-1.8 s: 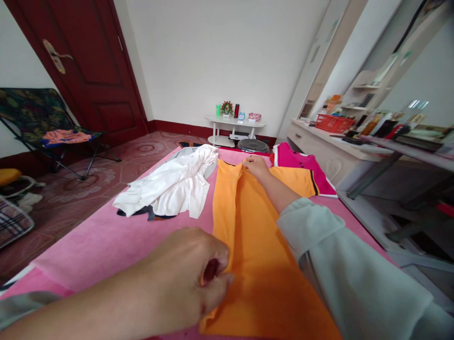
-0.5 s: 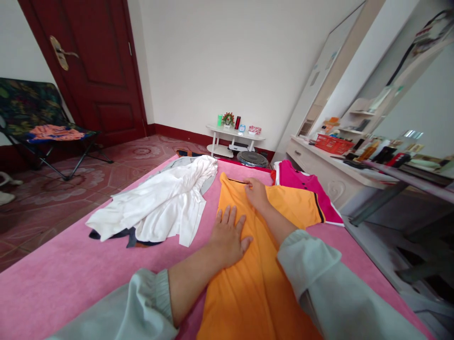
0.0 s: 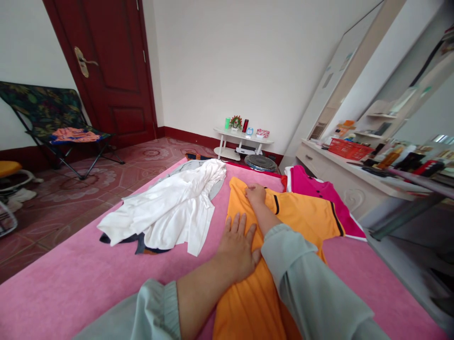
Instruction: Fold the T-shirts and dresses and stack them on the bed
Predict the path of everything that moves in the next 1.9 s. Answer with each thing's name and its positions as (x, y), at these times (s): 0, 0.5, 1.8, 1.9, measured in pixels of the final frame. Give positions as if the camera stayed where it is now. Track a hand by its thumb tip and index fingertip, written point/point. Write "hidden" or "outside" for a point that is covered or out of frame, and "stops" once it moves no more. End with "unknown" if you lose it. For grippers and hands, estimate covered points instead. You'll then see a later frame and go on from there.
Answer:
orange T-shirt with black trim: (261, 247) (259, 247) (273, 278) (275, 281)
left hand: (264, 249)/(256, 224) (265, 248)/(255, 225) (265, 256)/(255, 230) (267, 267)/(255, 235)
right hand: (249, 190)/(246, 186) (250, 190)/(250, 186) (271, 230)/(273, 215) (272, 235)/(274, 219)

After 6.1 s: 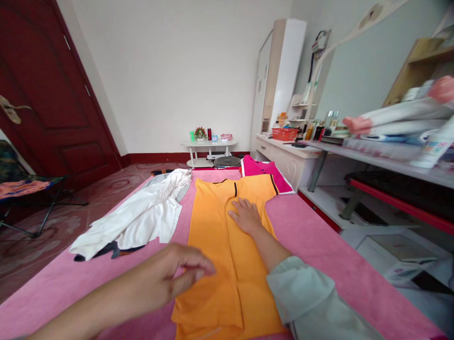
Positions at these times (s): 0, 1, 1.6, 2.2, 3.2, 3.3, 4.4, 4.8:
orange T-shirt with black trim: (228, 236) (238, 231) (226, 236) (225, 241) (212, 234) (214, 232) (218, 227) (219, 227)
left hand: (204, 268)/(212, 270) (226, 217)/(225, 206) (213, 203)/(209, 189) (214, 206)/(218, 201) (201, 196)/(206, 193) (202, 195)/(206, 196) (204, 199)/(205, 192) (203, 199)/(207, 193)
right hand: (230, 211)/(233, 202) (268, 190)/(273, 189) (224, 197)/(223, 190) (281, 268)/(286, 270) (225, 296)/(228, 302) (225, 263)/(230, 270) (205, 181)/(204, 179) (212, 184)/(211, 183)

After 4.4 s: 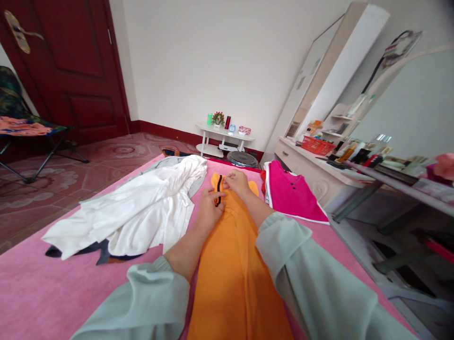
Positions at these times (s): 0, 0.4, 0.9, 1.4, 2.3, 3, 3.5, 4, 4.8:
orange T-shirt with black trim: (233, 244) (234, 245) (234, 245) (234, 244) (235, 244) (236, 260) (238, 277) (248, 293) (245, 239)
left hand: (222, 203)/(226, 195) (222, 204)/(229, 198) (230, 209)/(229, 198) (217, 203)/(222, 194) (229, 207)/(229, 211) (231, 205)/(230, 210) (209, 249)/(224, 243) outside (229, 196)/(224, 199)
right hand: (226, 180)/(226, 178) (234, 186)/(233, 186) (246, 194)/(242, 188) (233, 184)/(226, 182) (235, 195)/(229, 192) (244, 209)/(249, 196) (295, 324)/(270, 305) outside (273, 207)/(265, 208)

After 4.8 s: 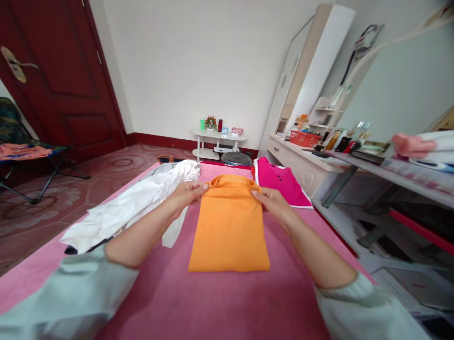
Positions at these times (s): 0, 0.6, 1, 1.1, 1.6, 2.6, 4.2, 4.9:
orange T-shirt with black trim: (229, 225) (229, 228) (227, 230) (227, 226) (228, 228) (229, 226) (216, 232) (243, 239)
left hand: (213, 190)/(211, 194) (227, 215)/(234, 208) (234, 222)/(231, 205) (232, 216)/(228, 202) unknown
right hand: (249, 195)/(246, 198) (241, 206)/(234, 196) (227, 211)/(228, 199) (229, 208)/(231, 198) (248, 198)/(246, 197) (245, 199)/(243, 191) unknown

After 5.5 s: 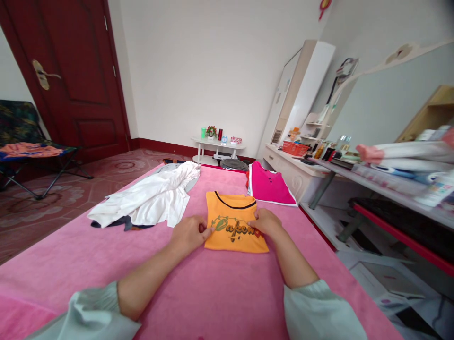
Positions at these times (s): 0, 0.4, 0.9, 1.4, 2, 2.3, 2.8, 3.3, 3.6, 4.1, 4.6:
orange T-shirt with black trim: (235, 223) (234, 223) (229, 221) (227, 218) (231, 214) (230, 209) (265, 159) (267, 181) (260, 178) (263, 177) (266, 183)
left hand: (213, 228)/(205, 233) (213, 231)/(209, 235) (218, 236)/(223, 235) (226, 253)/(236, 233) (221, 193)/(221, 188) (214, 190)/(213, 186) (214, 190)/(212, 184) (214, 188)/(213, 184) (215, 188)/(214, 184) (217, 193)/(219, 195) (217, 195)/(220, 197)
right hand: (251, 224)/(255, 223) (253, 218)/(248, 205) (235, 215)/(228, 212) (228, 220)/(226, 214) (235, 219)/(229, 217) (238, 211)/(232, 208) (271, 160)/(268, 160) (283, 182)/(285, 181) (272, 182)/(271, 179) (279, 187)/(272, 184) (266, 185)/(268, 178)

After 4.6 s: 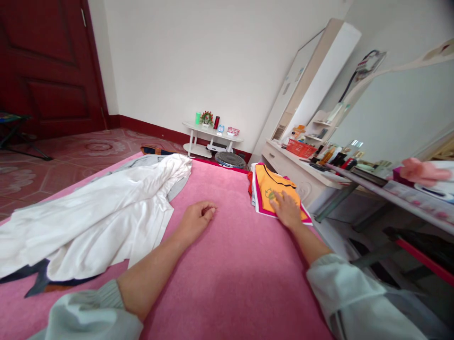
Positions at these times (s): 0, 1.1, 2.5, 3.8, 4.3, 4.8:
orange T-shirt with black trim: (278, 193) (290, 201) stops
left hand: (215, 209)/(218, 211) (216, 231)/(224, 221) (218, 231)/(225, 223) stops
right hand: (278, 196)/(280, 186) (219, 245)/(219, 226) (224, 241)/(220, 228) stops

